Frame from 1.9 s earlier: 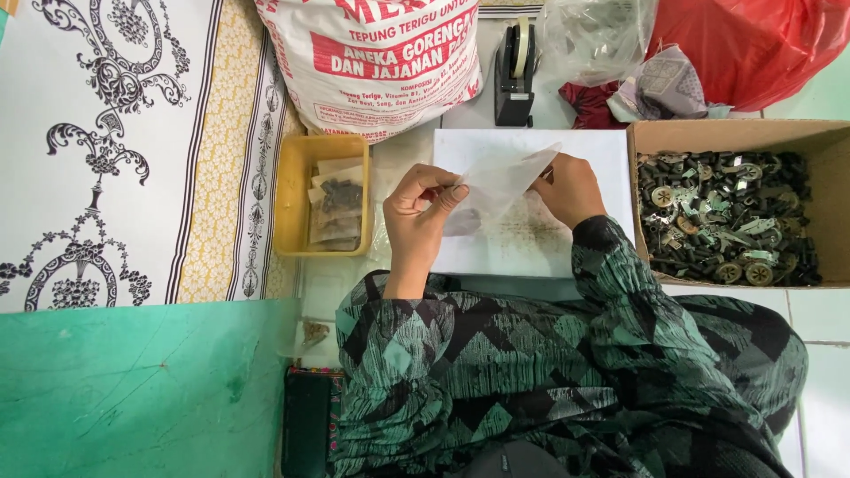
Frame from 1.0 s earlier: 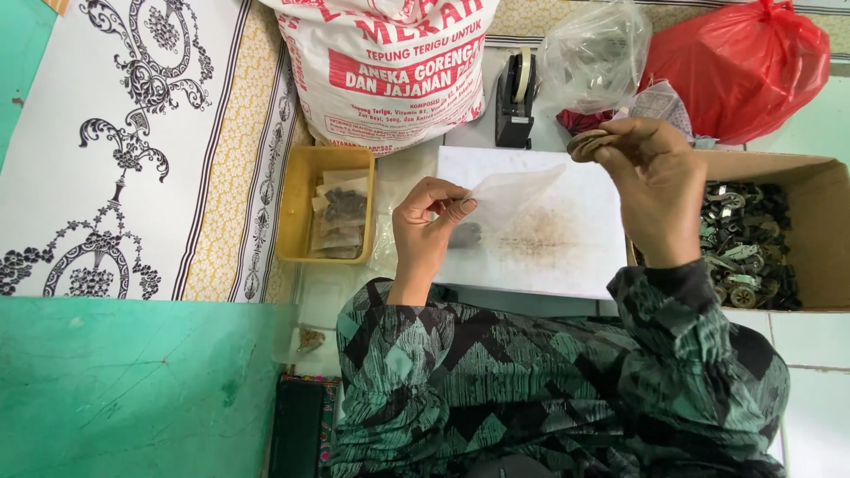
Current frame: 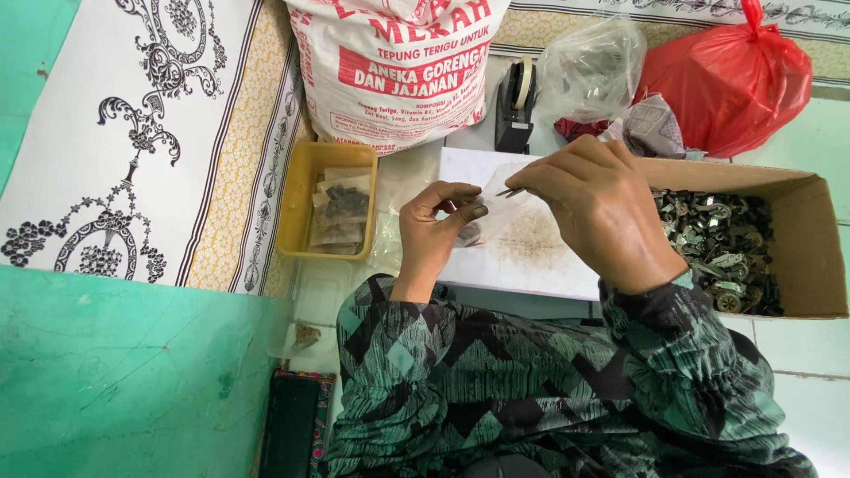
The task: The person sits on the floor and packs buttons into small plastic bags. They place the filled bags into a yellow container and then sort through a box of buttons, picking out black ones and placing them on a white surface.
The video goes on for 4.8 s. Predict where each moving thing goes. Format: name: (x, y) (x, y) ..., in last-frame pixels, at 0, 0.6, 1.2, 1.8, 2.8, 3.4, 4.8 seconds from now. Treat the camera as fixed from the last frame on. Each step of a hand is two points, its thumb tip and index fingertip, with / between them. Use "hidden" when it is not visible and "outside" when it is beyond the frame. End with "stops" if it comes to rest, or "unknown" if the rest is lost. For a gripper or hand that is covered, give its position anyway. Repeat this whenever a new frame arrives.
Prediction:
small clear plastic bag: (494, 202) (496, 208) (515, 198) (568, 229) (574, 214) (537, 192) (571, 187)
stack of round bronze buttons: (511, 191) (494, 227) (508, 228) (536, 237) (564, 241) (562, 216) (561, 218)
left hand: (485, 208)/(477, 191) (487, 206)/(479, 191) (524, 230)/(492, 166) (524, 229)/(513, 210) (574, 218)/(544, 182) (533, 151)/(525, 161) (554, 216)/(555, 193)
right hand: (532, 183)/(515, 177) (527, 187)/(522, 179) (517, 206)/(522, 201) (603, 206)/(610, 207) (582, 197)/(583, 198) (569, 217)/(561, 198) (575, 204)/(573, 201)

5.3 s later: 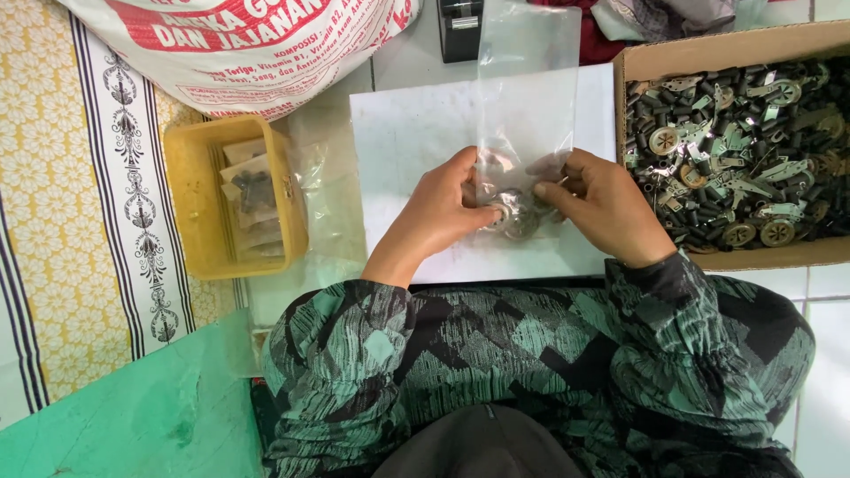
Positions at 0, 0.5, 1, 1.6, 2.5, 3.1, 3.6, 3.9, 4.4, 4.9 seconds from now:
small clear plastic bag: (523, 146) (508, 188) (502, 184) (496, 167) (511, 224) (503, 214) (506, 212) (510, 212) (512, 216) (511, 222)
stack of round bronze buttons: (515, 212) (512, 243) hidden hidden (508, 248) stops
left hand: (495, 210)/(493, 171) (477, 186)/(450, 123) (542, 314)/(530, 243) (534, 310)/(535, 243) (467, 200)/(459, 173) (475, 211)/(476, 188) (481, 212)/(479, 186) (481, 212)/(483, 184) (483, 213)/(489, 197) (476, 211)/(468, 187)
right hand: (534, 188)/(537, 179) (572, 178)/(602, 128) (495, 288)/(460, 223) (485, 231)/(456, 189) (528, 203)/(527, 198) (540, 216)/(535, 213) (532, 159)/(533, 140) (527, 163)/(535, 152) (524, 175)/(533, 161) (544, 180)/(533, 180)

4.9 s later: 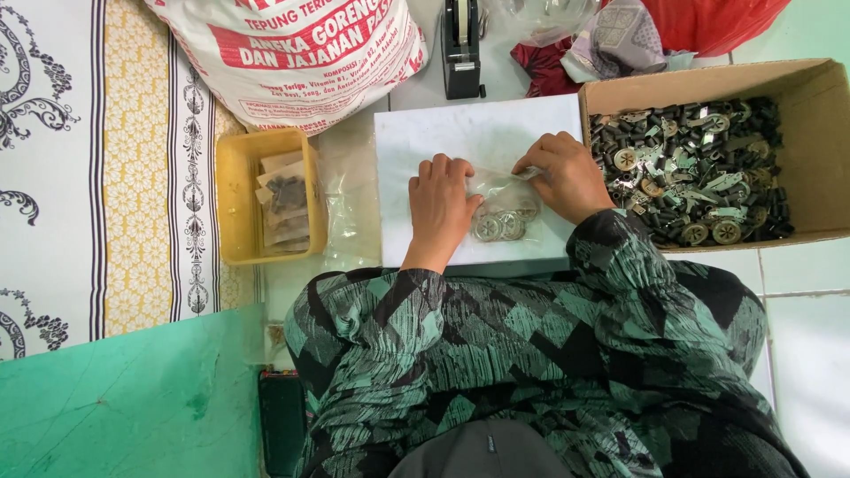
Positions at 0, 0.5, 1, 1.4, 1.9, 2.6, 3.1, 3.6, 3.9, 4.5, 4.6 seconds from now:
left hand: (474, 200)/(467, 177) (474, 197)/(480, 183) (483, 194)/(477, 165) (485, 186)/(482, 180) (471, 193)/(485, 186) (489, 207)/(497, 201) (496, 224)/(498, 208) (478, 219)/(497, 210) (482, 221)/(496, 215) (477, 216)/(496, 213) (487, 215)/(494, 210)
right hand: (530, 172)/(521, 170) (556, 172)/(524, 170) (518, 178)/(524, 172) (516, 182)/(523, 174) (528, 187)/(524, 186) (539, 201)/(527, 197) (524, 118)/(524, 102) (468, 46)/(478, 55) (461, 52)/(471, 60) (468, 71)/(500, 66) (468, 73)/(494, 79)

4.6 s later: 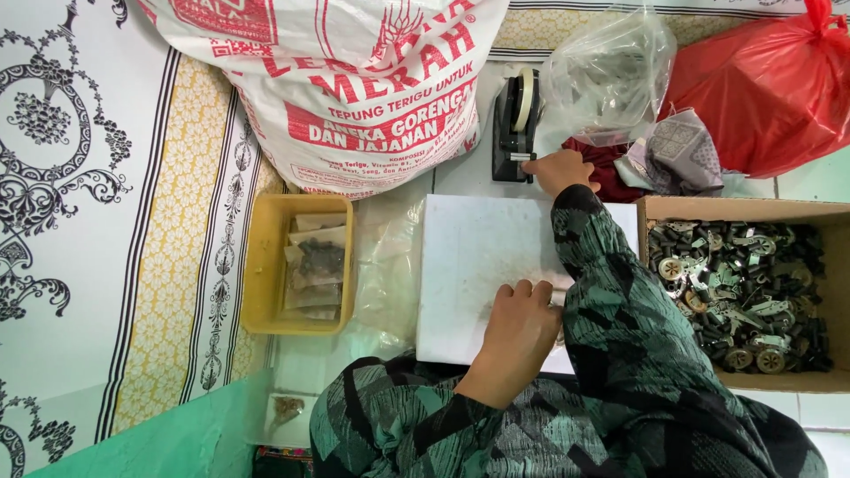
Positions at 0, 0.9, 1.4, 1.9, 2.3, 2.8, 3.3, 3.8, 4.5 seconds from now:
small clear plastic bag: (560, 319) (564, 319) (561, 323) (557, 321) (559, 319) (555, 320) (563, 323) (586, 299) (593, 321)
stack of round bronze buttons: hidden (558, 326) (558, 328) (555, 326) (554, 325) (553, 324) (560, 328) (572, 325) (593, 320)
left hand: (539, 327)/(547, 322) (544, 334)/(551, 312) (542, 329)/(550, 309) (543, 333)/(548, 309) (542, 333)/(546, 307) (541, 330)/(545, 308) (559, 349)/(560, 315) (587, 305)/(556, 275) (601, 337)/(592, 295)
right hand: (522, 164)/(546, 172) (610, 270)/(608, 270) (584, 315)/(581, 316) (567, 316)/(574, 315) (563, 317)/(591, 296) (569, 314)/(565, 310) (580, 307)/(590, 301) (612, 302)/(617, 303) (615, 317)/(605, 299)

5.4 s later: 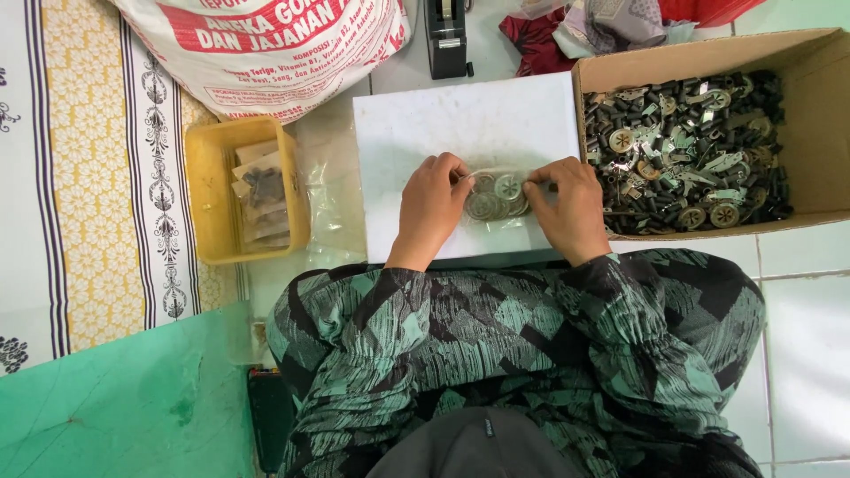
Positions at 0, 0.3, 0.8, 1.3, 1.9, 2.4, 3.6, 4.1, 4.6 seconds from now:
small clear plastic bag: (497, 195) (502, 183) (503, 179) (300, 236) (242, 178) (246, 170) hidden hidden hidden
stack of round bronze buttons: (495, 197) (499, 183) (504, 178) (302, 236) (242, 175) hidden hidden hidden hidden
left hand: (473, 180)/(464, 177) (471, 167)/(469, 169) (496, 188)/(469, 143) (264, 259)/(227, 204) (237, 194)/(211, 169) (270, 187)/(263, 163) (586, 173)/(592, 133) (603, 169)/(629, 130) (600, 205)/(611, 187)
right hand: (531, 182)/(533, 182) (539, 179)/(540, 175) (530, 191)/(537, 153) (346, 238)/(340, 184) (236, 179)/(236, 137) (333, 201)/(328, 180) (664, 119)/(666, 110) (663, 127)/(669, 103) (642, 164)/(637, 161)

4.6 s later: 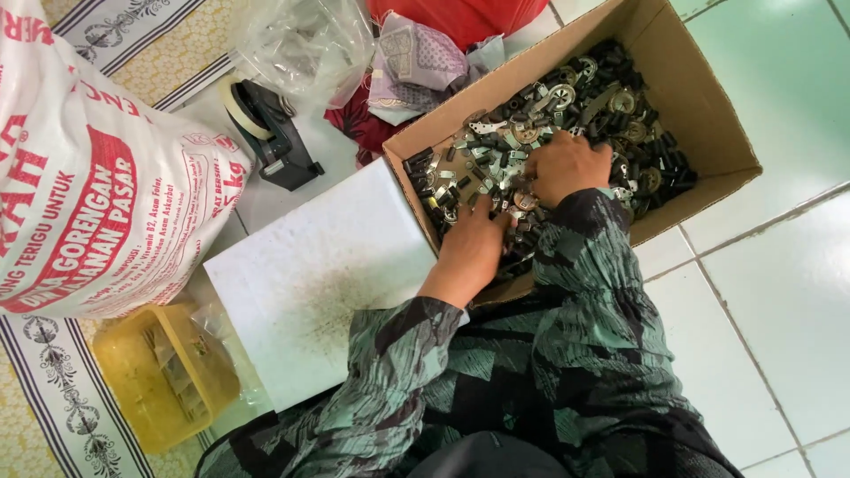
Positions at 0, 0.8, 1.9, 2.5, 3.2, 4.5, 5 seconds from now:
small bunch of black buttons: hidden hidden (477, 150) hidden hidden (303, 311) (310, 316)
left hand: (501, 247)/(507, 223) (470, 204)/(469, 190) (477, 152)/(483, 138) (463, 177)/(457, 161) (451, 172)/(450, 156) (309, 316)/(302, 294) (300, 325)/(296, 299)
right hand: (538, 177)/(534, 173) (529, 177)/(529, 166) (504, 149)/(491, 143) (493, 165)/(487, 159) (485, 168)/(480, 161) (329, 312)/(321, 304) (329, 314)/(312, 308)

